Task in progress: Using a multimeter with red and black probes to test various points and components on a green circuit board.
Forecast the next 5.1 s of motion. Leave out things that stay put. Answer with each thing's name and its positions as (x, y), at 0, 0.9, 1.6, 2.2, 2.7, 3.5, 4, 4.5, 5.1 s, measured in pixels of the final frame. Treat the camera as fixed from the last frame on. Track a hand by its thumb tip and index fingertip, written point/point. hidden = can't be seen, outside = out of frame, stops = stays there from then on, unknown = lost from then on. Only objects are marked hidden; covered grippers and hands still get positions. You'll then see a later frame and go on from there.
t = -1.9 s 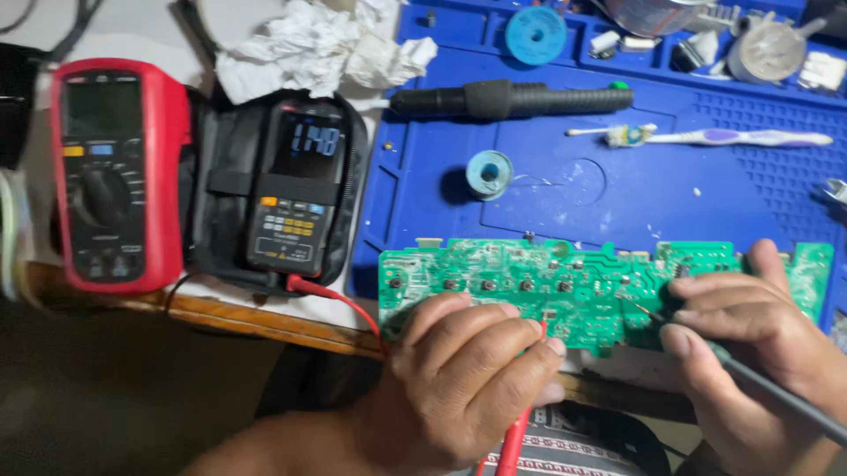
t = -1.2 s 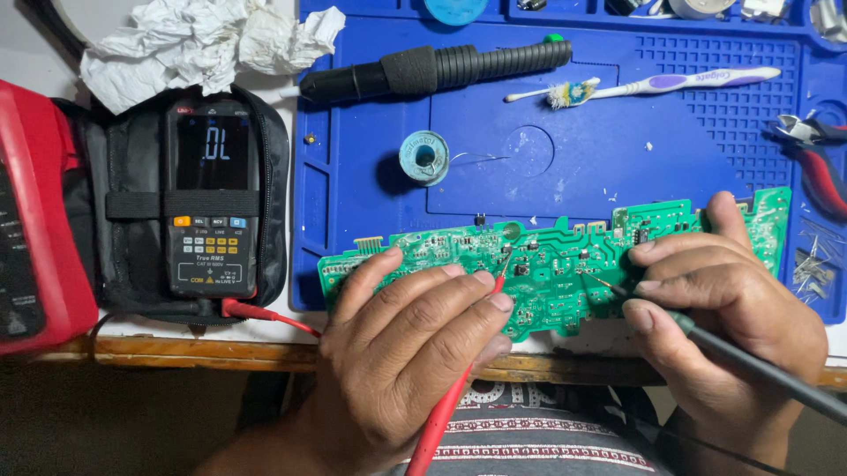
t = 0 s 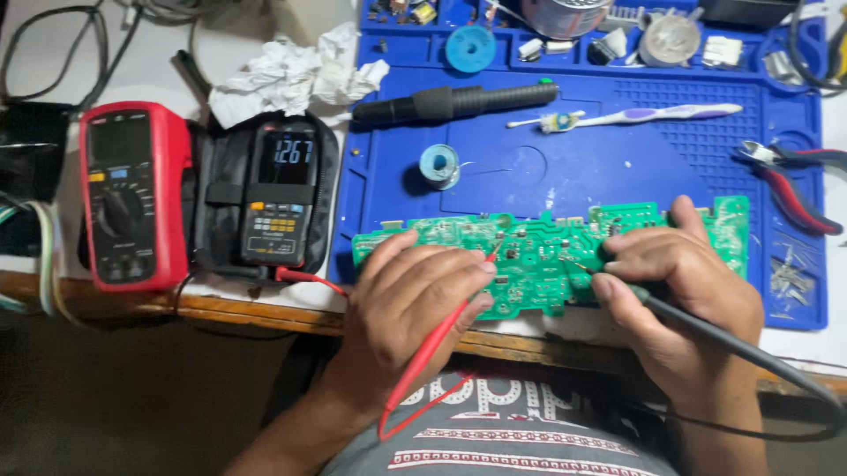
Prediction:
red multimeter probe: (441, 331) (439, 336) (441, 338) (470, 329) (471, 327) (467, 329) (456, 313) (452, 321) (454, 320)
black multimeter probe: (668, 311) (683, 323) (667, 308) (680, 323) (677, 324) (679, 324) (677, 325) (678, 321) (674, 313)
left hand: (488, 291)/(491, 275) (489, 299)/(488, 280) (489, 300)/(483, 273) (512, 301)/(515, 271) (514, 297)/(514, 270) (512, 298)/(511, 269) (500, 293)/(499, 269) (501, 291)/(490, 263) (506, 291)/(496, 263)
right hand: (601, 276)/(614, 281) (615, 289)/(629, 291) (622, 293)/(634, 285) (607, 288)/(624, 289) (608, 291)/(625, 290) (611, 290)/(627, 288) (612, 294)/(629, 291) (634, 308)/(641, 293) (634, 303)/(643, 285)

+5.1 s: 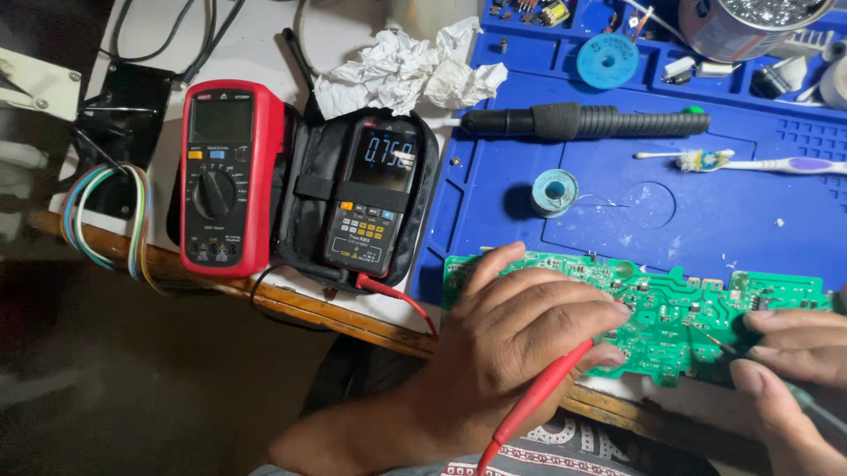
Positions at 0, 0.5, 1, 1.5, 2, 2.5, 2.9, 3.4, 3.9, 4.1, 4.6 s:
red multimeter probe: (556, 374) (567, 378) (563, 380) (557, 382) (563, 387) (561, 388) (533, 393) (508, 368) (510, 365) (509, 360) (506, 344)
black multimeter probe: (802, 397) (840, 435) (836, 431) (835, 429) (837, 430) (836, 430) (836, 430) (840, 434) outside (844, 436) (825, 432)
left hand: (624, 353)/(618, 320) (627, 366)/(624, 334) (624, 360)/(623, 332) (617, 355)/(620, 332) (617, 357)/(628, 334) (619, 365)/(625, 336) (585, 385)/(580, 341) (551, 359)/(546, 319) (551, 360)/(549, 313) (552, 359)/(549, 310) (545, 344)/(541, 283)
right hand: (748, 373)/(763, 355) (735, 364)/(760, 371) (735, 366)/(759, 369) (737, 362)/(762, 369) (738, 363)/(761, 368) (740, 362)/(766, 369) (740, 363)/(768, 372) (743, 366)/(769, 370) (764, 368)/(791, 366) (756, 368)/(790, 368) (750, 357)/(784, 354)

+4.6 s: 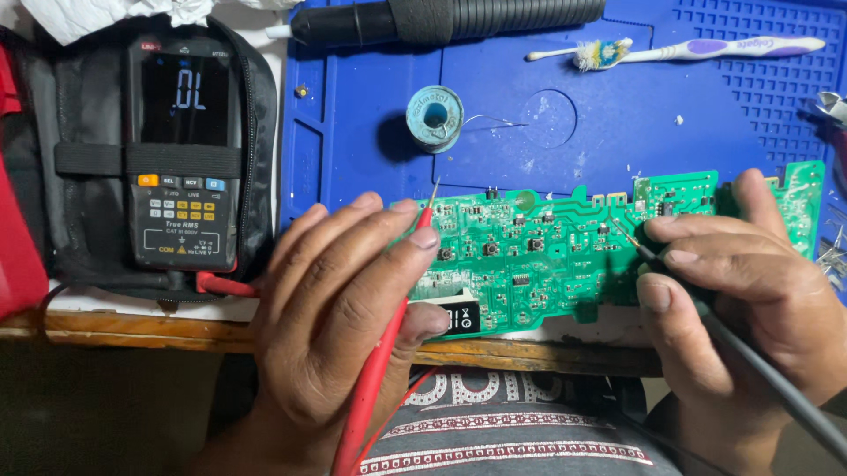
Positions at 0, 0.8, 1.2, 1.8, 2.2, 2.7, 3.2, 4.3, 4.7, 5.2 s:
red multimeter probe: (390, 333) (407, 322) (406, 328) (407, 333) (410, 335) (507, 360) (505, 370) (557, 391) (551, 390) (554, 398)
black multimeter probe: (728, 341) (694, 365) (700, 367) (716, 364) (722, 361) (734, 365) (722, 363) (722, 363) (724, 363) (688, 330)
left hand: (436, 324)/(426, 243) (449, 319)/(432, 243) (448, 333)/(431, 252) (445, 330)/(430, 252) (454, 347)/(434, 261) (560, 358)/(546, 284) (561, 375)/(541, 296) (612, 349)/(604, 300) (601, 347)/(603, 297) (604, 348)/(603, 306)
right hand: (655, 276)/(687, 267) (626, 320)/(661, 300) (639, 330)/(673, 302) (637, 310)/(667, 290) (642, 307)/(669, 296) (652, 306)/(673, 303) (641, 306)/(664, 303) (644, 305)/(666, 302) (644, 304)/(666, 302) (640, 305)/(651, 292)

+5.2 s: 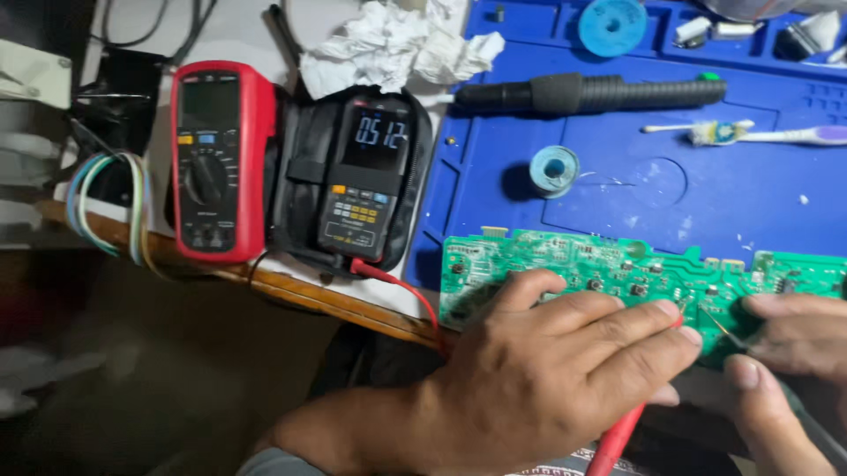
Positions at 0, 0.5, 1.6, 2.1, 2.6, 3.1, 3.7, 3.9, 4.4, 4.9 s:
red multimeter probe: (631, 414) (631, 409) (624, 396) (625, 405) (627, 399) (629, 394) (631, 391) (631, 391) (632, 390) (633, 385)
black multimeter probe: (794, 403) (793, 398) (816, 432) (788, 397) (819, 437) (838, 442) (833, 442) (831, 442) (830, 442) (837, 437)
left hand: (687, 381)/(690, 341) (688, 378)/(691, 336) (680, 381)/(687, 331) (684, 381)/(682, 332) (683, 386)/(687, 336) (676, 382)/(683, 334) (681, 383)/(683, 332) (681, 385)/(682, 333) (684, 386)/(682, 332) (689, 380)/(685, 324)
right hand: (739, 368)/(754, 357) (738, 360)/(751, 349) (736, 359)/(755, 364) (737, 369)/(748, 357) (738, 367)/(760, 371) (752, 370)/(772, 375) (747, 373)/(769, 371) (745, 375)/(765, 371) (746, 376)/(769, 371) (755, 372)/(775, 369)

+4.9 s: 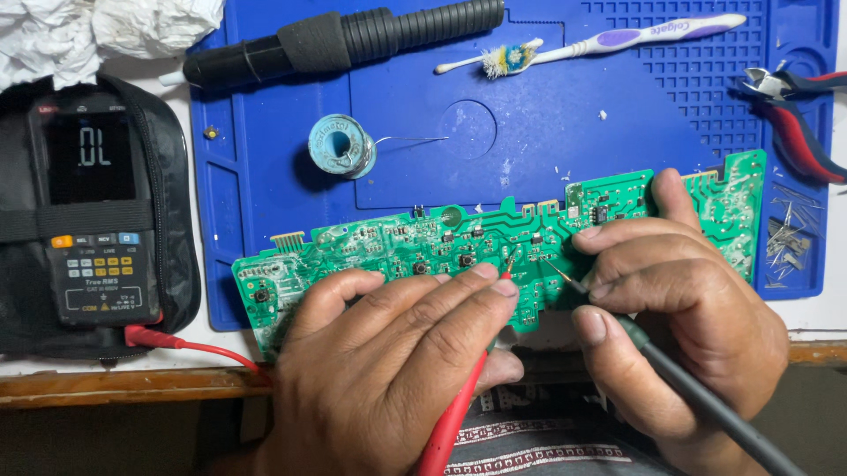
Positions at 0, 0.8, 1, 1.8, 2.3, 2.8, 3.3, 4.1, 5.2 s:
red multimeter probe: (471, 376) (475, 397) (477, 391) (476, 409) (469, 400) (481, 390) (482, 391) (475, 404) (482, 392)
black multimeter probe: (662, 361) (649, 369) (649, 368) (634, 297) (666, 373) (668, 365) (662, 363) (637, 314) (667, 369)
left hand: (528, 345)/(505, 292) (539, 364)/(515, 311) (538, 358)/(517, 304) (522, 399)/(511, 308) (535, 366)/(525, 306) (539, 358)/(525, 302) (549, 363)/(525, 302) (537, 383)/(512, 314) (547, 369)/(524, 307)
right hand: (588, 313)/(602, 305) (575, 320)/(593, 314) (575, 319)/(593, 314) (603, 289)/(596, 281) (582, 315)/(597, 320) (584, 311)/(606, 312) (583, 312)/(603, 312) (589, 300)/(604, 282) (582, 318)/(602, 313)

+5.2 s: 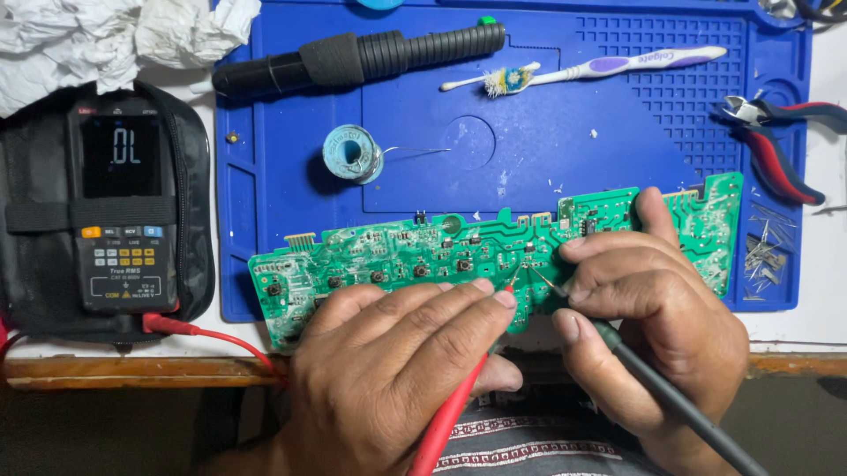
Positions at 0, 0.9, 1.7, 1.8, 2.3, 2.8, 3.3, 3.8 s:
red multimeter probe: (467, 379) (481, 394) (452, 326) (445, 303) (462, 335) (462, 343) (420, 303) (409, 286)
black multimeter probe: (638, 365) (683, 367) (647, 362) (646, 366) (618, 377) (615, 376) (613, 371) (609, 366)
left hand: (528, 361)/(507, 302) (531, 366)/(512, 319) (516, 318)/(502, 279) (509, 301)/(491, 283) (519, 314)/(498, 284) (488, 295)/(490, 285) (505, 303)/(492, 266) (501, 298)/(491, 254)
right hand: (564, 317)/(581, 312) (624, 343)/(661, 307) (590, 330)/(610, 304) (589, 338)/(613, 306) (559, 342)/(570, 322) (556, 339)/(570, 322) (560, 337)/(573, 317) (559, 330)/(573, 312)

